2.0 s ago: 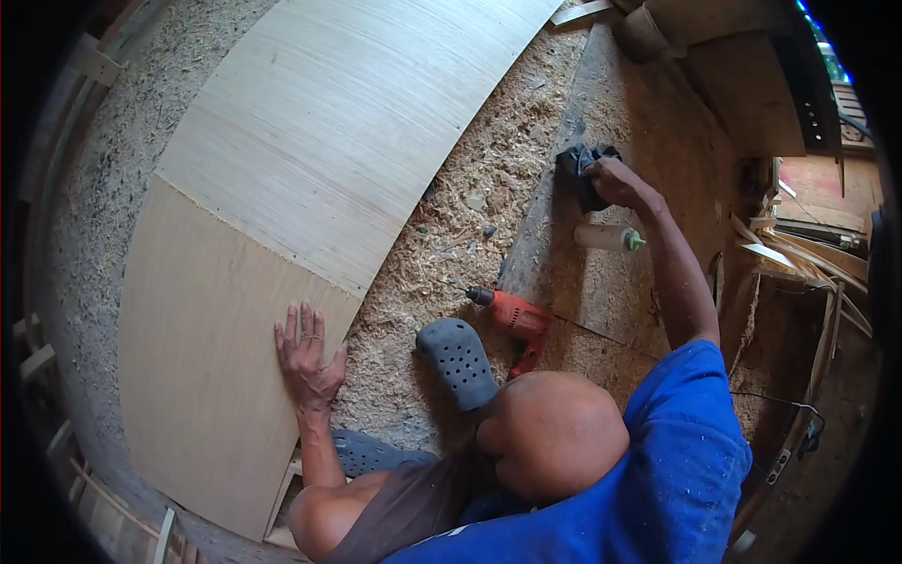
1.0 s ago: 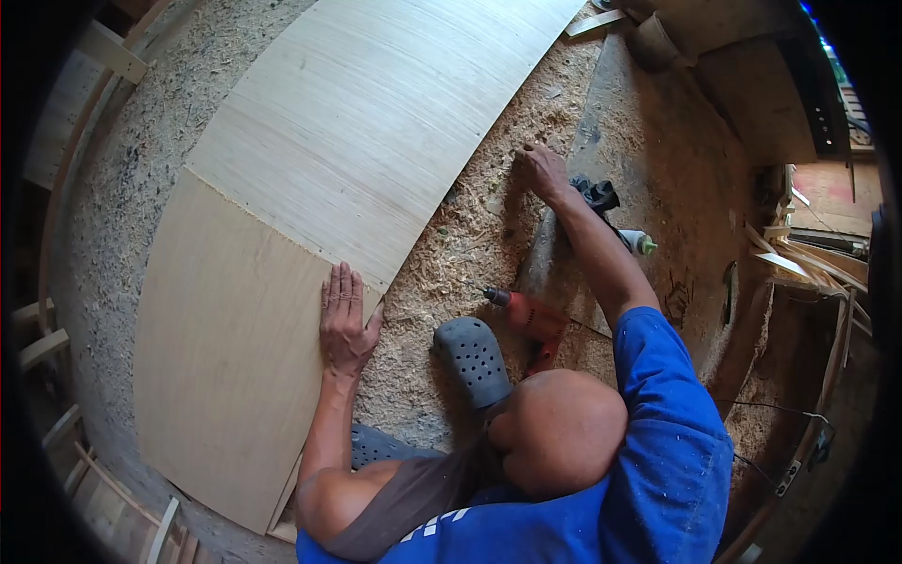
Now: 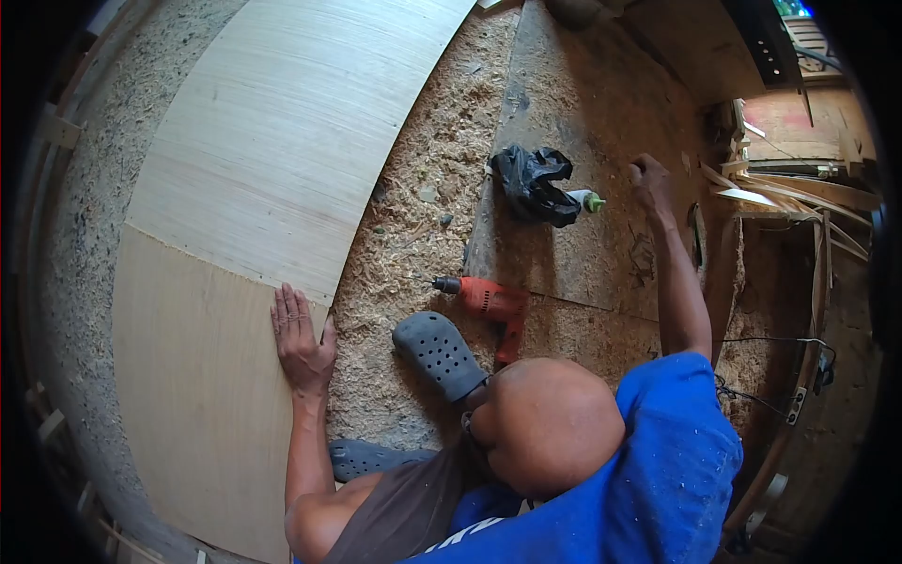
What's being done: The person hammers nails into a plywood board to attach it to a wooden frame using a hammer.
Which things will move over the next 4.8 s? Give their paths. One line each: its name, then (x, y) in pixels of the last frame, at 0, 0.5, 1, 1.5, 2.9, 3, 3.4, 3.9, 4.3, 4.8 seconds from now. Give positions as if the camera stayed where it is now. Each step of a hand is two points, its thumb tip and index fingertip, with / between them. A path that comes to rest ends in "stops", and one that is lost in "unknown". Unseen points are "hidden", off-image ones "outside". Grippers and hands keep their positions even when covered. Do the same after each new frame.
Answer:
red electric drill: (493, 302) (493, 302) (493, 302) (493, 302) (493, 302) (493, 302) (493, 302) (506, 304) (621, 337) (637, 262)
right hand: (631, 168)/(630, 163) (517, 162)/(520, 167) (561, 179)/(560, 170) (284, 414)/(294, 402) (527, 398)/(526, 385) (530, 419)/(530, 410) (533, 383)/(537, 374) (504, 331)/(511, 301) (623, 353)/(619, 349) (630, 272)/(627, 272)

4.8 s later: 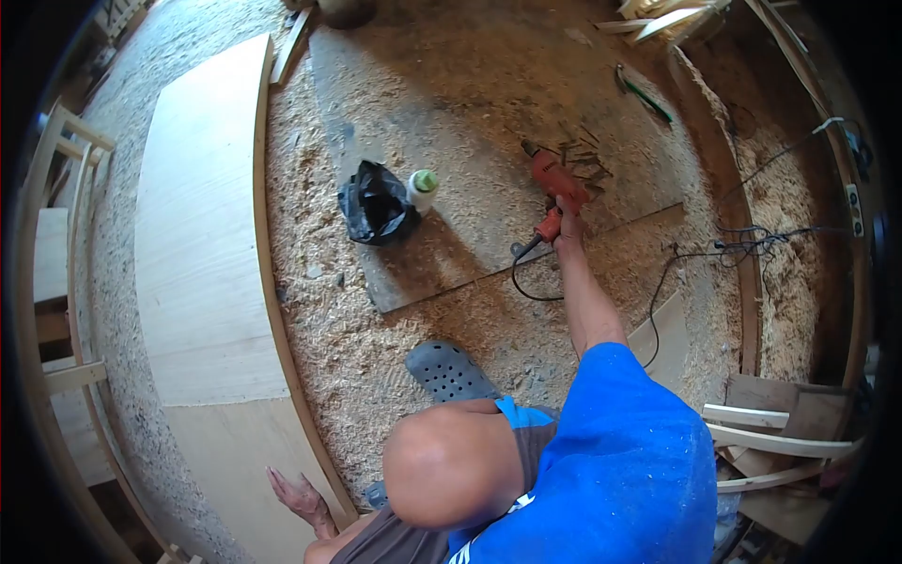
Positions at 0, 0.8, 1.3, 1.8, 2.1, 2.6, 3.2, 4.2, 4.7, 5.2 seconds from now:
red electric drill: (558, 180) (538, 200) (538, 200) (538, 200) (538, 200) (538, 200) (538, 200) hidden hidden hidden
left hand: (301, 475)/(273, 468) outside outside unknown
right hand: (560, 196)/(562, 195) (599, 270)/(599, 270) (812, 367)/(801, 356) (804, 49)/(805, 58) (795, 53)/(795, 59) unknown

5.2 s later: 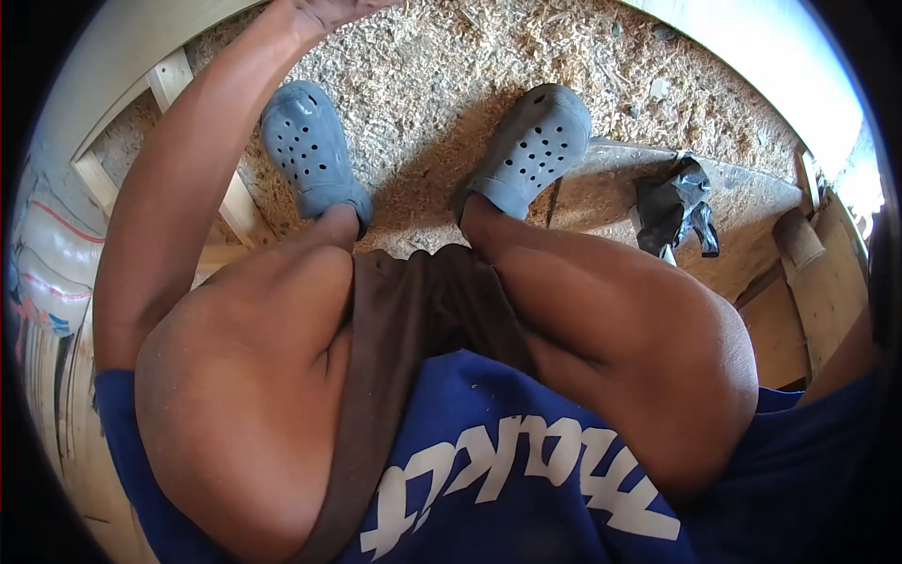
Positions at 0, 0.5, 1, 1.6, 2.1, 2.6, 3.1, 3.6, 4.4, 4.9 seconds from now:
claw hammer with red and black handle: hidden hidden hidden (676, 87) (647, 108) (638, 89) (636, 64) (617, 30) (656, 51) (637, 21)

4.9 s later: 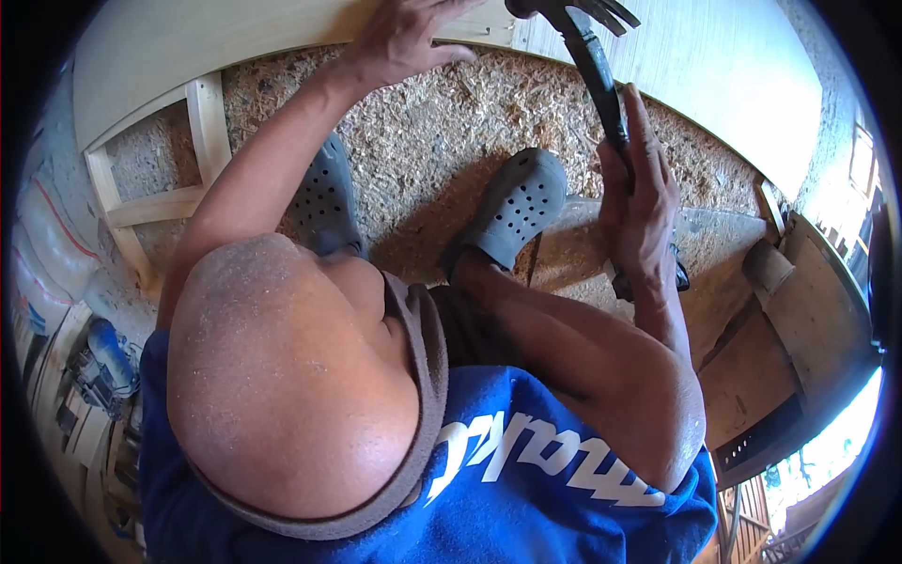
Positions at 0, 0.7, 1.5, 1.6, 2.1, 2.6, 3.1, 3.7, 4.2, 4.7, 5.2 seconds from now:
claw hammer with red and black handle: (599, 82) (710, 206) (580, 99) (558, 81) (548, 133) (530, 168) (530, 168) (530, 168) (530, 168) (557, 141) (609, 11)
small metal nail: hidden hidden hidden hidden hidden hidden hidden hidden (522, 41) outside outside
left hand: (467, 47)/(483, 3) (444, 50)/(471, 3) (447, 51)/(470, 3) (449, 52)/(472, 3) (449, 50)/outside (316, 45)/(339, 2) (310, 45)/outside (334, 48)/(339, 17) (514, 40)/(516, 35) outside outside
right hand: (611, 147)/(628, 88) (615, 140)/(635, 87) (584, 149)/(595, 108) (580, 137)/(583, 88) (562, 183)/(565, 146) (659, 284)/(664, 278) (618, 257)/(614, 258) (671, 269)/(675, 273) (538, 139)/(559, 101) (566, 164)/(573, 140) (618, 25)/outside

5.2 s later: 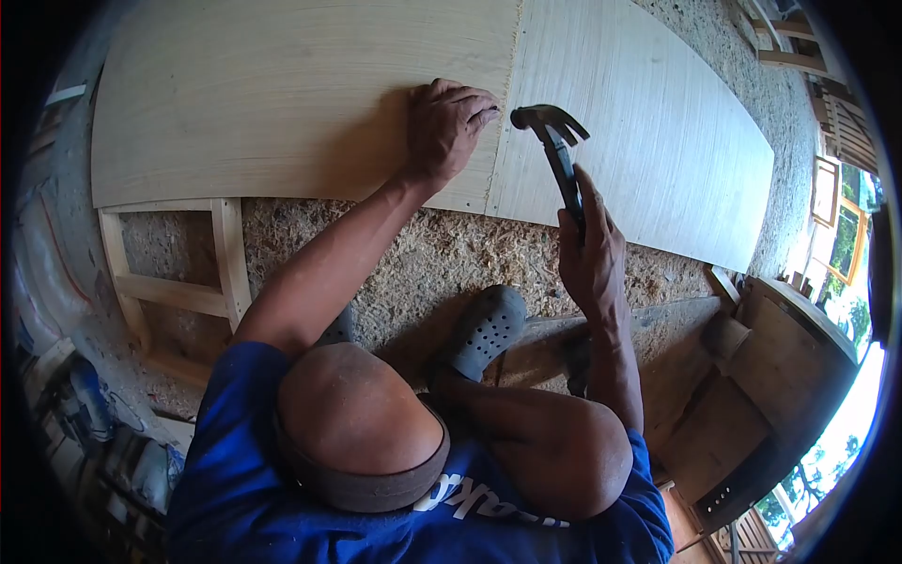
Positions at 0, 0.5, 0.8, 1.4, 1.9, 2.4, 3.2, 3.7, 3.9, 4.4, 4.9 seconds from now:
claw hammer with red and black handle: (565, 176) (570, 148) (576, 129) (576, 167) (554, 143) (573, 174) (577, 201) (572, 219) stops
left hand: (495, 115)/(492, 104) (494, 118)/(490, 109) (493, 123)/(491, 97) (462, 110)/(466, 76) (464, 112)/(465, 76) (463, 109)/(466, 73) (484, 176)/(493, 123) (451, 296)/(494, 279) (447, 306)/(481, 295) (468, 279)/(488, 269) (494, 274)/(507, 259)
right hand: (565, 213)/(578, 174) (560, 189)/(574, 128) (567, 190)/(588, 128) (565, 200)/(569, 157) (564, 191)/(570, 142) (560, 200)/(577, 162) (582, 243)/(601, 221) (614, 371)/(612, 374) (599, 346)/(598, 343) (603, 334)/(599, 336) (628, 352)/(632, 354)

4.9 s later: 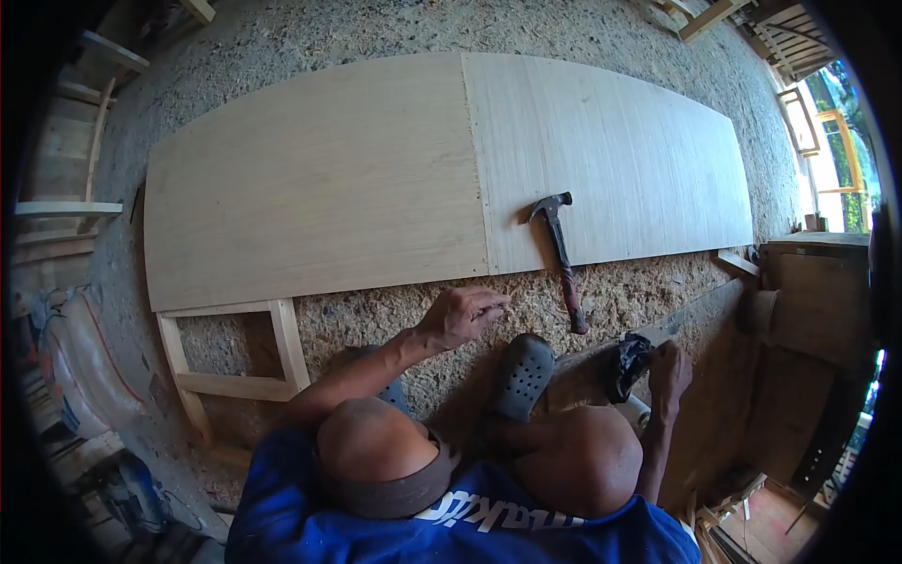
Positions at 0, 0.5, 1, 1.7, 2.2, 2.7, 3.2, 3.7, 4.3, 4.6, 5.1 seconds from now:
claw hammer with red and black handle: (562, 259) (562, 259) (562, 259) (562, 259) (562, 259) (564, 246) (533, 144) (495, 116) (489, 104) (493, 131) (495, 103)
small metal nail: hidden hidden hidden hidden (537, 297) (451, 116) (464, 120) stops
left hand: (502, 313)/(510, 299) (495, 279)/(499, 263) (462, 267)/(463, 255) (464, 279)/(465, 266) (534, 307)/(540, 292) (453, 121)/(448, 115) (463, 121)/(457, 116) (464, 123)/(459, 117) (460, 123)/(459, 116) (441, 120)/(449, 106) (438, 115)/(446, 103)
right hand: (651, 351)/(656, 352) (633, 312)/(633, 314) (632, 364)/(631, 366) (650, 364)/(650, 365) (543, 304)/(548, 294) (570, 279)/(577, 262) (543, 181)/(544, 158) (514, 155)/(503, 110) (514, 150)/(498, 102) (519, 164)/(498, 122) (512, 148)/(500, 102)

